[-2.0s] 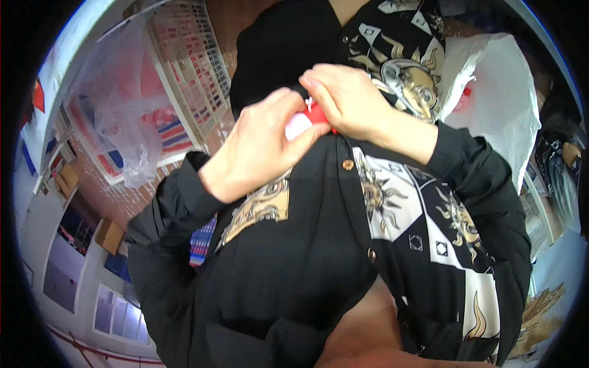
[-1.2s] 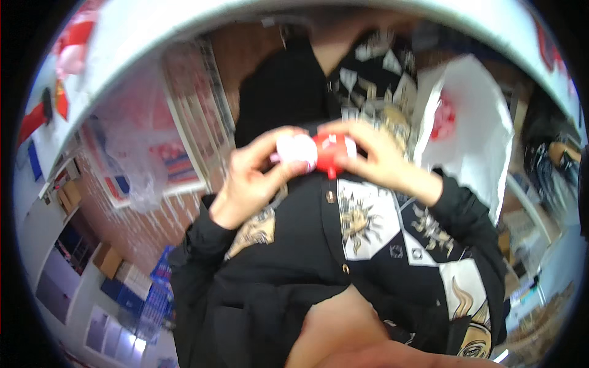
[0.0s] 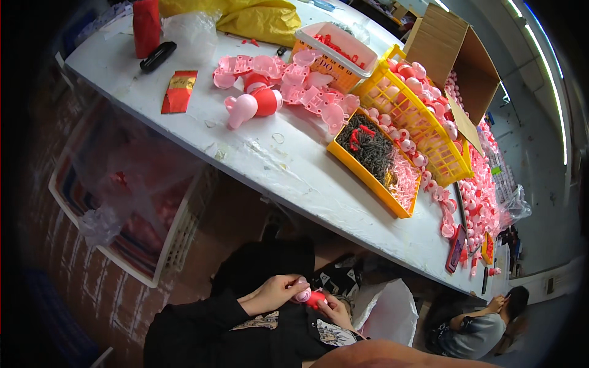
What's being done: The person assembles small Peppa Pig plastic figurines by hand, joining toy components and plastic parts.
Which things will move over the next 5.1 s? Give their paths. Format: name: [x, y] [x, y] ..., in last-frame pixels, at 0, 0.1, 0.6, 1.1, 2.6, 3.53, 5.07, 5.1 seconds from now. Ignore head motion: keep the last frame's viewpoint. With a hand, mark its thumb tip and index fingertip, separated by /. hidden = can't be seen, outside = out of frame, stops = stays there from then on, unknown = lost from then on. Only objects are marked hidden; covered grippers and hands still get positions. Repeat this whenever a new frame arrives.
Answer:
assembled pig figurine with red body: [310, 295] [311, 296] [333, 278] [362, 262] [405, 229] [454, 98] hidden hidden
left hand: [305, 285]/[304, 286] [305, 287]/[303, 288] [341, 263]/[341, 250] [343, 254]/[346, 243] [393, 249]/[396, 223] [365, 213]/[371, 192] [313, 251]/[313, 247] [310, 249]/[309, 246]
right hand: [319, 301]/[316, 289] [316, 303]/[315, 292] [346, 285]/[335, 262] [367, 274]/[360, 249] [404, 240]/[387, 217] [463, 107]/[449, 96] [462, 246]/[467, 241] [455, 237]/[460, 232]

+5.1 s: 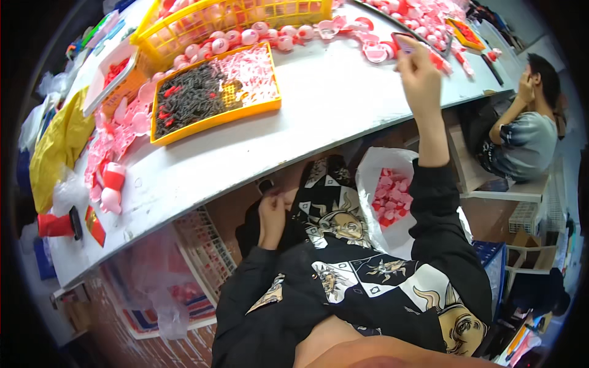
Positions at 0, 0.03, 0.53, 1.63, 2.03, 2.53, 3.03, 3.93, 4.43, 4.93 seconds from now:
pink hollow pig half-shell: [374, 50] [374, 50] [349, 64] [332, 71] stops
red-bodied pig with open pink head: [348, 27] [348, 27] [348, 27] [324, 34] stops
right hand: [415, 62]/[417, 50] [402, 56]/[403, 46] [347, 72]/[355, 58] [329, 52]/[331, 32] [344, 69]/[349, 52] [373, 31]/[372, 29] [381, 18]/[386, 16] [456, 80]/[449, 73] [450, 91]/[444, 89] [461, 78]/[459, 66]

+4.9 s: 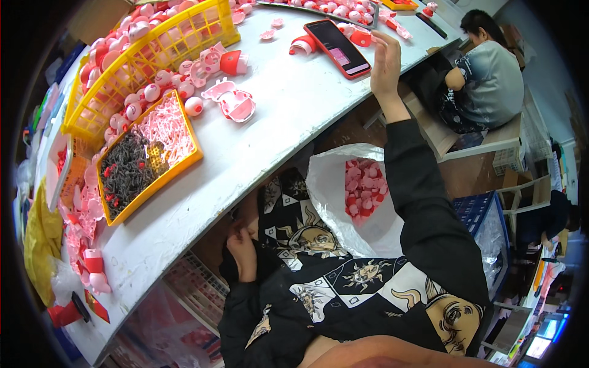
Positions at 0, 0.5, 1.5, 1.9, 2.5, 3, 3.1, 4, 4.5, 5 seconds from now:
right hand: [380, 45]/[375, 33] [362, 37]/[348, 31] [349, 41]/[343, 33] [344, 44]/[338, 32] [365, 44]/[356, 37] stops

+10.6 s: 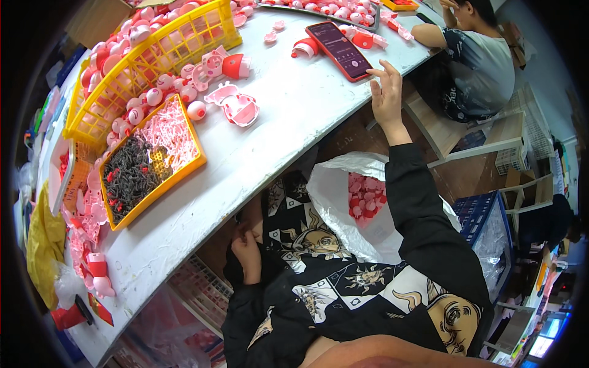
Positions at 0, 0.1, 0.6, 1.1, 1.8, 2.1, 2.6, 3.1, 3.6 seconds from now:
right hand: [369, 81]/[373, 66] [369, 80]/[374, 66] [374, 80]/[379, 63] [371, 80]/[378, 63] [366, 54]/[360, 40] [357, 56]/[351, 44] [361, 55]/[363, 39] [361, 55]/[361, 40] [356, 56]/[354, 43]

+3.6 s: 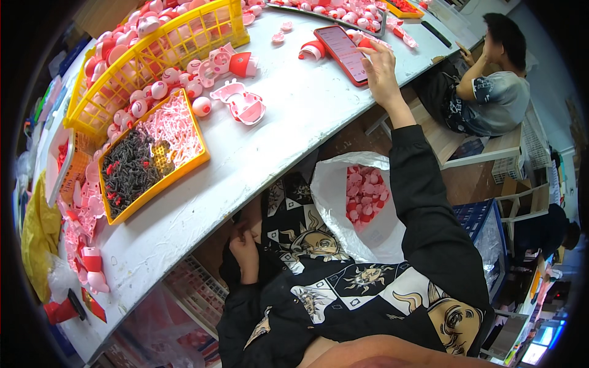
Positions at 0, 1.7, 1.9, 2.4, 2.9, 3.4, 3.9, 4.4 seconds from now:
pink hollow pig half-shell: [241, 103] [241, 103] [241, 103] [242, 100] [229, 125] [238, 147] [262, 152] [249, 170]
left hand: [246, 229]/[246, 222] [245, 231]/[245, 223] [245, 229]/[245, 224] [250, 229]/[251, 225] [162, 189]/[162, 176] [133, 130]/[129, 125] [140, 104]/[135, 101] [142, 160]/[143, 152]
right hand: [362, 61]/[360, 48] [398, 61]/[389, 51] [354, 75]/[354, 66] [238, 100]/[250, 93] [243, 107]/[211, 116] [262, 134]/[228, 141] [287, 143]/[253, 145] [275, 161]/[239, 162]

